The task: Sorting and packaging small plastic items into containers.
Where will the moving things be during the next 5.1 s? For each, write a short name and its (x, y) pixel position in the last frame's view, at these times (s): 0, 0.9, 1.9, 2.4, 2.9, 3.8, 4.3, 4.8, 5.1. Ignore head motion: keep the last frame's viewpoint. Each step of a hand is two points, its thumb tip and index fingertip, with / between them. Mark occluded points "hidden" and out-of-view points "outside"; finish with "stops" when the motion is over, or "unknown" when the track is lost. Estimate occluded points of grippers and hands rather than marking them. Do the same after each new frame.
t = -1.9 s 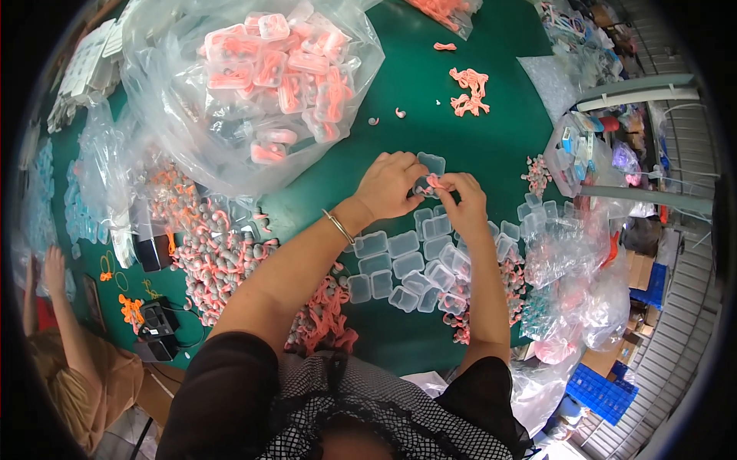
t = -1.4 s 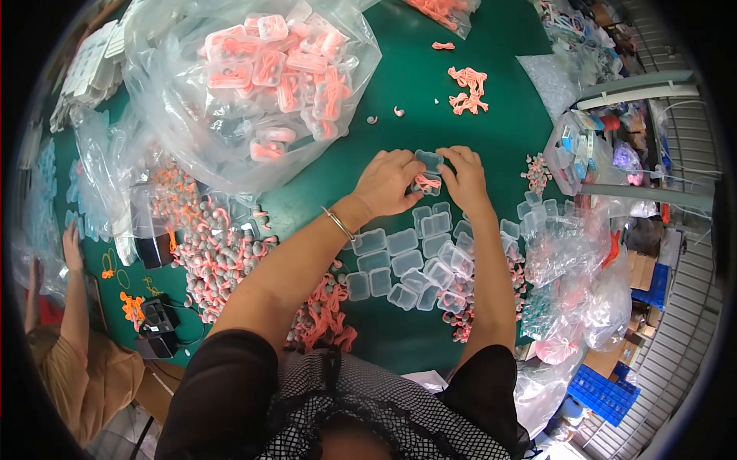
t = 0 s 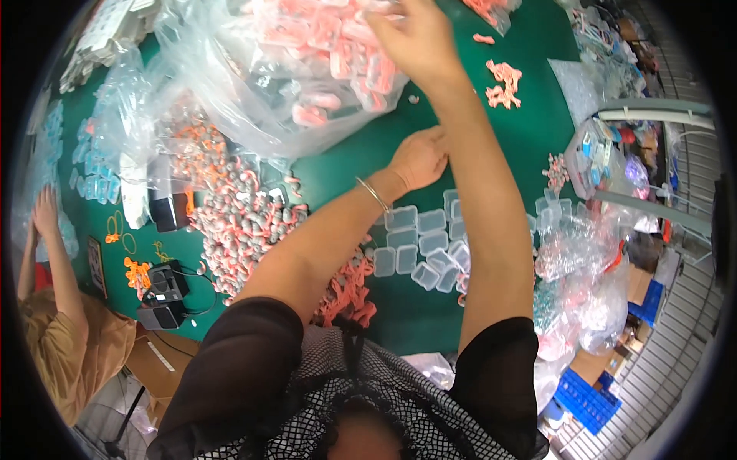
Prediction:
clear hinged plastic case: hidden (460, 158) (449, 154) (449, 154) (450, 151) (453, 154) (449, 151) (449, 152) (443, 157)
bundled pink cord: hidden hidden hidden hidden hidden (508, 105) (465, 147) (449, 159) (444, 156)
pink and grey earplug: (413, 99) hidden hidden (427, 143) (437, 161) (445, 167) (442, 162) hidden hidden
small pink and grey ear tips: hidden hidden (514, 168) (509, 174) (442, 165) hidden hidden hidden hidden
left hand: (451, 159)/(457, 148) (425, 118)/(431, 104) (415, 130)/(421, 127) (420, 141)/(424, 136) (432, 163)/(434, 157) (437, 174)/(445, 153) (435, 170)/(444, 147) stops
right hand: (372, 16)/outside (476, 153)/(479, 149) (515, 168)/(515, 165) (509, 173)/(510, 169) (444, 167)/(448, 161) (497, 104)/(497, 114) (474, 159)/(476, 154) (462, 147)/(452, 119) (401, 67)/(381, 38)

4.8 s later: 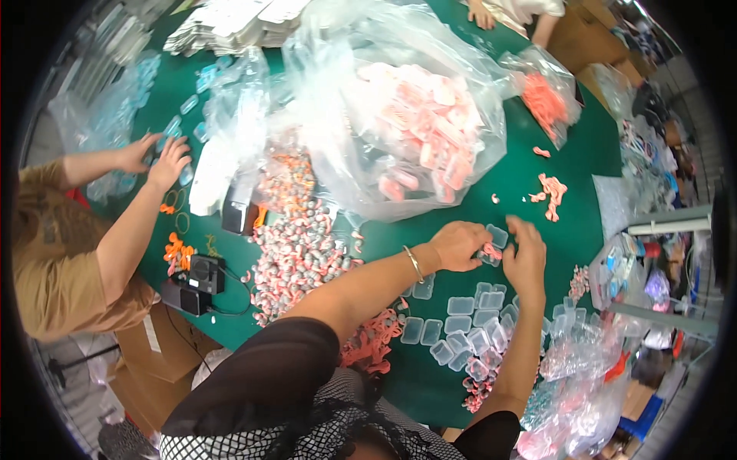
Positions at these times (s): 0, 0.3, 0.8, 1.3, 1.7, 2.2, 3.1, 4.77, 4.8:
clear hinged plastic case: (493, 245) (487, 248) (491, 246) (491, 246) (491, 246) (491, 246) (490, 240) (485, 276) (481, 280)
large clear bag of filled cases: (397, 121) (397, 121) (402, 108) (402, 55) (380, 82) (374, 94) (372, 117) stops
left hand: (478, 259)/(486, 239) (480, 257)/(489, 240) (446, 205)/(439, 169) (272, 74)/(273, 38) (261, 106)/(270, 82) (363, 209)/(370, 183) (475, 260)/(489, 239) (479, 287)/(484, 262) (475, 296)/(481, 268)
right hand: (505, 242)/(503, 216) (474, 164)/(464, 136) (489, 149)/(494, 144) (507, 80)/(509, 59) (486, 107)/(485, 88) (467, 134)/(467, 118) (505, 236)/(508, 221) (486, 288)/(494, 264) (483, 295)/(491, 270)

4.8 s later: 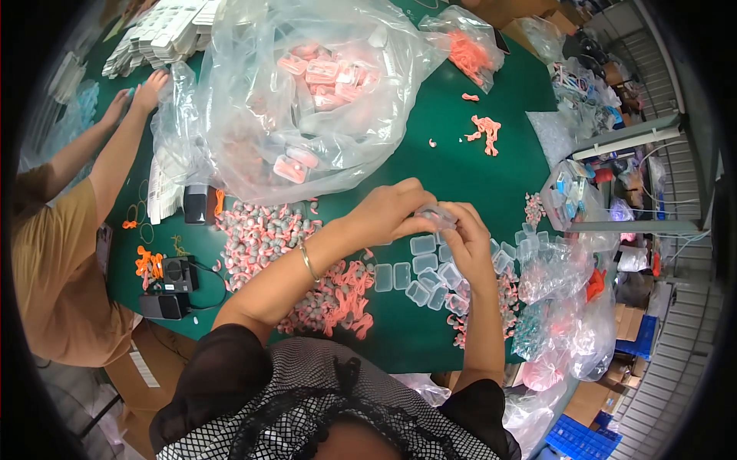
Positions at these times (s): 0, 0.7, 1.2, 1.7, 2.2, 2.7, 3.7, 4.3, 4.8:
clear hinged plastic case: (435, 215) (444, 282) (429, 300) (397, 320) (404, 335) (330, 209) hidden hidden hidden
clear hinged plastic case: hidden hidden hidden hidden hidden hidden (449, 231) (450, 234) (456, 193)
bundled pink cord: hidden (445, 279) (427, 299) (400, 311) hidden hidden hidden hidden hidden
left hand: (432, 229)/(433, 204) (431, 301)/(430, 273) (399, 304)/(397, 287) (380, 328)/(386, 291) (383, 354)/(379, 327) (321, 200)/(323, 184) (406, 214)/(413, 208) stops
right hand: (441, 229)/(443, 205) (446, 297)/(460, 261) (422, 320)/(463, 270) (396, 325)/(425, 293) (423, 319)/(418, 301) (390, 277)/(395, 245) (457, 240)/(457, 234) (455, 240)/(453, 224) (466, 194)/(466, 188)

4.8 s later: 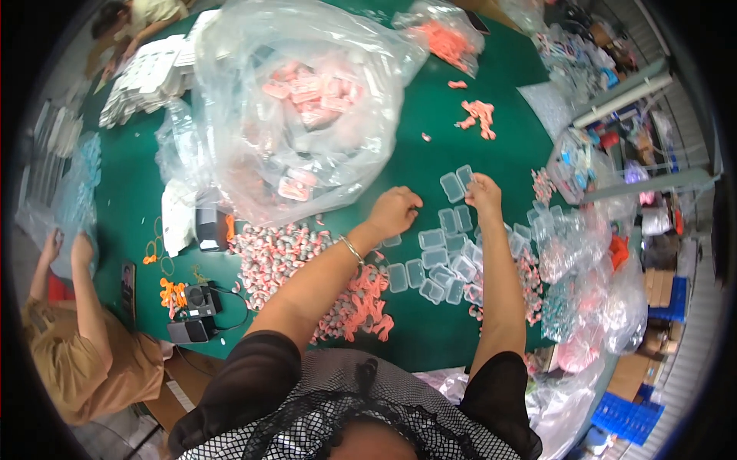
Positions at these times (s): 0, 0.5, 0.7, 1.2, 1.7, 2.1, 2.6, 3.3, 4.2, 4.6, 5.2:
clear hinged plastic case: (458, 183) (457, 182) (459, 181) (455, 178) (446, 182) (446, 192) (440, 193) (443, 193) stops
bundled pink cord: hidden hidden hidden hidden hidden (469, 124) (469, 124) (469, 124) (469, 124) (468, 127) (447, 184)
pink and grey earplug: (426, 137) (426, 137) (426, 137) (426, 137) (426, 137) (426, 137) (430, 145) (434, 157) (440, 198) stops
left hand: (413, 212)/(417, 206) (423, 211)/(424, 203) (422, 211)/(426, 197) (103, 218)/(100, 223) (278, 198)/(283, 182) (424, 197)/(431, 183) (420, 146)/(422, 143) (430, 158)/(432, 154) (433, 205)/(443, 181) stops
right hand: (469, 182)/(468, 176) (465, 177)/(469, 168) (467, 174)/(470, 168) (466, 172)/(468, 163) (456, 179)/(460, 167) (456, 191)/(459, 180) (448, 190)/(450, 179) (518, 175)/(520, 175) (454, 195)/(453, 195) (474, 132)/(470, 124) (451, 191)/(454, 187)

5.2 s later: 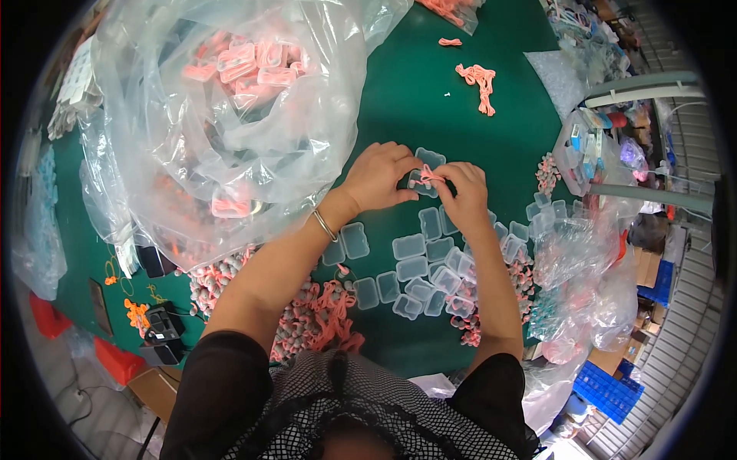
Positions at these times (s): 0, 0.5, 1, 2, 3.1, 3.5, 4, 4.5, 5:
clear hinged plastic case: (426, 172) (425, 171) (424, 178) (233, 107) hidden hidden hidden hidden hidden
clear hinged plastic case: (438, 222) (438, 222) (438, 222) (438, 222) (431, 226) (428, 183) stops
left hand: (413, 198)/(421, 166) (410, 197)/(417, 166) (414, 194)/(421, 158) (405, 159)/(407, 154) (402, 166)/(407, 161) (403, 167)/(412, 157) (411, 178)/(416, 170) (411, 150)/(416, 149) (396, 158)/(403, 151)
right hand: (435, 179)/(439, 175) (436, 178)/(432, 170) (437, 175)/(439, 163) (260, 128)/(249, 104) (434, 228)/(442, 208) (444, 190)/(439, 183) (439, 190)/(438, 175) (542, 179)/(543, 171) (541, 169)/(543, 164)

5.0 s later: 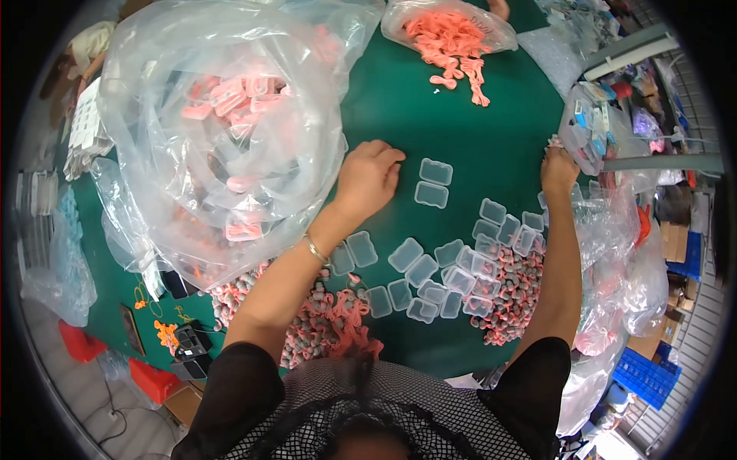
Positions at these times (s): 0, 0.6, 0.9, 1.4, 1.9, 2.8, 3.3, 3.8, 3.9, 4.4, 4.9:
small pink and grey ear tips: (554, 143) (494, 143) (497, 139) (491, 146) (486, 150) (489, 149) (490, 147) (489, 149) (489, 150) (487, 148) hidden
left hand: (394, 165)/(399, 157) (415, 136)/(419, 119) (410, 120)/(408, 99) (398, 148)/(405, 134) (384, 180)/(391, 167) (412, 157)/(415, 141) (382, 151)/(385, 134) (386, 154)/(392, 139) (387, 154)/(394, 140) (390, 155)/(394, 142) (391, 159)/(395, 146)
right hand: (550, 154)/(552, 149) (496, 142)/(493, 136) (496, 136)/(495, 131) (492, 145)/(490, 138) (486, 149)/(484, 141) (489, 148)/(487, 141) (491, 147)/(488, 140) (489, 150)/(486, 143) (490, 149)/(487, 142) (489, 148)/(486, 142) (476, 115)/(473, 110)

